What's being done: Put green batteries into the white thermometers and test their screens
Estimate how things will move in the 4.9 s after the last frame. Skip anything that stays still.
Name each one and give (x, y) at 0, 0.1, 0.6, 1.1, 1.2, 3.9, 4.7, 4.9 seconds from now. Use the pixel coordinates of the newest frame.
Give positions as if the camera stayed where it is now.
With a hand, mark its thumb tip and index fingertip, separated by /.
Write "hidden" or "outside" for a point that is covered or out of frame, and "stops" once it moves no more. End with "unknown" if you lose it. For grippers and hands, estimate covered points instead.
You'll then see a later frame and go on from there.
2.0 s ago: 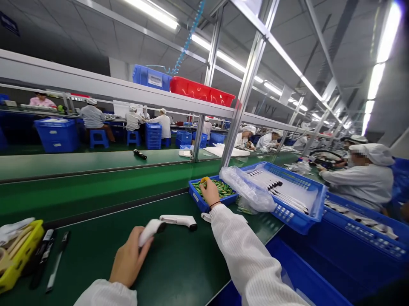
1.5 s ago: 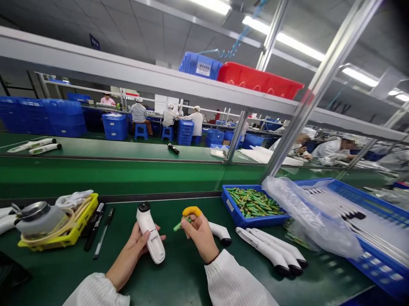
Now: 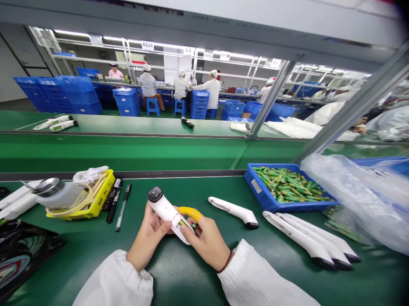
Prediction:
white thermometer: (169, 216) (168, 214) (169, 214) (160, 209) (164, 213) (151, 195) stops
white thermometer: (235, 211) (235, 211) (235, 211) (235, 211) (235, 211) (235, 211) (186, 220) (171, 217)
green batteries: (188, 225) (184, 225) (184, 225) (176, 222) (179, 226) hidden hidden hidden
left hand: (173, 218)/(163, 197) (172, 215)/(159, 193) (173, 215)/(163, 199) (164, 211)/(154, 192) (165, 213)/(153, 190) unknown
right hand: (181, 227)/(180, 227) (190, 214)/(185, 216) (178, 231)/(187, 227) (181, 231)/(175, 229) (177, 234)/(178, 224) (253, 193)/(244, 184) (275, 178)/(272, 179) (269, 171)/(265, 174)

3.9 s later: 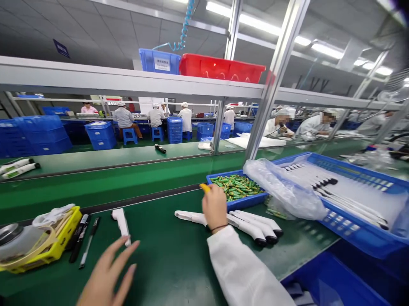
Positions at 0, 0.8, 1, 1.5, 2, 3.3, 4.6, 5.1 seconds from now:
white thermometer: (192, 218) (148, 233) (134, 234) (142, 231) (135, 231) stops
green batteries: hidden hidden (215, 182) (161, 234) (152, 240) (151, 242) (149, 245) (147, 246)
right hand: (204, 198)/(199, 192) (222, 183)/(221, 184) (211, 179)/(211, 182) (159, 221)/(163, 223) (152, 244)/(148, 241) (158, 226)/(155, 225) (142, 253)/(151, 241) (142, 258)/(151, 247)

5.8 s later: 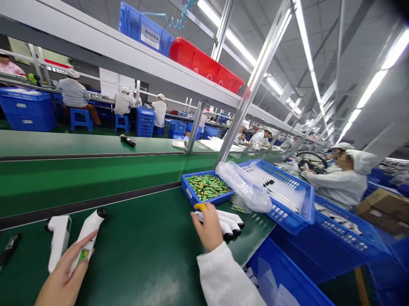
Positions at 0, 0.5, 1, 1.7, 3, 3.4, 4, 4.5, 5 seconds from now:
white thermometer: (86, 247) (73, 245) stops
white thermometer: (230, 218) (193, 230) (136, 253) (113, 245) hidden hidden (111, 254) (102, 249) (90, 251)
white thermometer: (228, 224) (188, 236) (141, 269) stops
white thermometer: (223, 229) (184, 245) (139, 293) stops
green batteries: hidden hidden hidden hidden hidden hidden (148, 212) (126, 247) (112, 256)
right hand: (193, 213)/(194, 207) (185, 257)/(191, 225) (194, 190)/(194, 184) (200, 180)/(202, 181) (196, 188)/(196, 184) (192, 190)/(194, 186) (145, 214)/(143, 210) (119, 254)/(115, 248) (113, 261)/(111, 271)

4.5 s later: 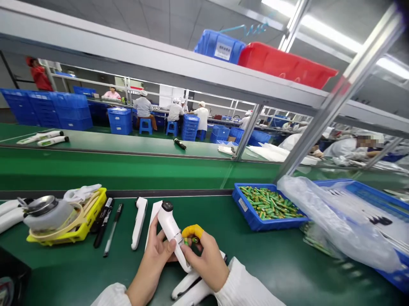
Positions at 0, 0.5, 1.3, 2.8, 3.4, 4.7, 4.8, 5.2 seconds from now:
white thermometer: (174, 235) (166, 232) (165, 228) (173, 223) (179, 214) stops
white thermometer: (187, 282) (187, 282) (187, 282) (187, 282) (198, 262) (176, 243) (177, 243) (180, 242)
green batteries: (190, 241) (180, 245) (178, 242) hidden hidden hidden hidden hidden
green battery: hidden hidden hidden hidden (225, 210) (193, 204) (196, 214) (190, 260)
left hand: (176, 232)/(160, 212) (171, 231)/(153, 214) (171, 232)/(153, 211) (168, 238)/(173, 225) (195, 272)/(199, 273) (173, 229)/(168, 219) (175, 231)/(168, 218) (181, 240)/(168, 216)
right hand: (184, 245)/(181, 239) (182, 250)/(180, 259) (181, 253)/(183, 249) (250, 203)/(252, 201) (246, 199)/(247, 198) (193, 207)/(193, 208) (200, 210)/(200, 212) (193, 247)/(195, 240)

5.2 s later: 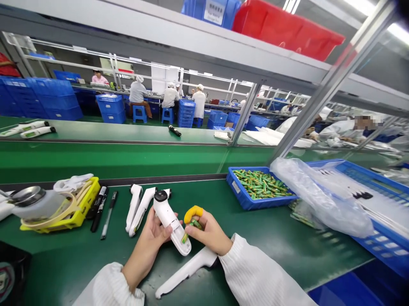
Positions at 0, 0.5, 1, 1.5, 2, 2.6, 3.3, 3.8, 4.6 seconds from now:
white thermometer: (172, 223) (168, 220) (166, 222) (165, 219) (165, 219) (170, 220) (174, 201) stops
white thermometer: (187, 271) (187, 271) (187, 271) (187, 271) (187, 271) (187, 271) (201, 264) (170, 242) (167, 221)
green battery: (185, 238) (187, 231) (182, 231) (177, 231) (175, 238) (162, 234) hidden hidden hidden
green battery: (196, 224) (199, 233) (194, 236) (189, 236) (181, 232) (166, 236) hidden hidden hidden
green batteries: hidden hidden hidden hidden hidden hidden hidden (236, 194) (184, 230)
left hand: (174, 221)/(162, 200) (170, 219)/(157, 200) (170, 222)/(156, 201) (170, 222)/(155, 204) (171, 224)/(157, 204) (171, 221)/(168, 204) (196, 266)/(200, 242) (173, 221)/(183, 221) (172, 221)/(157, 199)
right hand: (185, 226)/(188, 221) (186, 235)/(181, 229) (179, 238)/(179, 242) (184, 237)/(182, 236) (177, 250)/(189, 239) (244, 182)/(243, 180) (241, 177)/(243, 178) (243, 172)/(236, 180) (180, 223)/(186, 218)

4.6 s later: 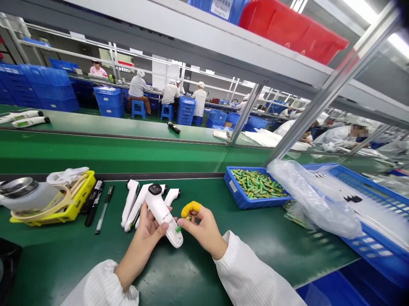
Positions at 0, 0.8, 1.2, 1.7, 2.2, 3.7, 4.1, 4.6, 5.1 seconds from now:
white thermometer: (164, 192) (164, 192) (164, 192) (164, 192) hidden (158, 221) stops
white thermometer: (171, 197) (171, 197) (171, 197) (171, 197) (171, 197) (185, 208) (185, 213) (180, 215) (181, 217)
white thermometer: (164, 217) (156, 212) (159, 214) (153, 210) (167, 216) (207, 195) stops
green batteries: (181, 227) (172, 220) (174, 227) (169, 224) (173, 232) hidden hidden hidden hidden
left hand: (170, 217)/(155, 195) (163, 214)/(146, 194) (164, 218)/(146, 194) (160, 215)/(140, 193) (169, 222)/(162, 199) (167, 216)/(170, 212) (165, 214)/(170, 213) (164, 219)/(148, 194) (166, 221)/(153, 194)
right hand: (177, 219)/(183, 215) (177, 225)/(169, 225) (179, 224)/(172, 210) (173, 233)/(170, 228) (169, 249)/(169, 221) (184, 206)/(181, 206) (181, 213)/(180, 215) (177, 222)/(172, 212) (180, 221)/(174, 212)

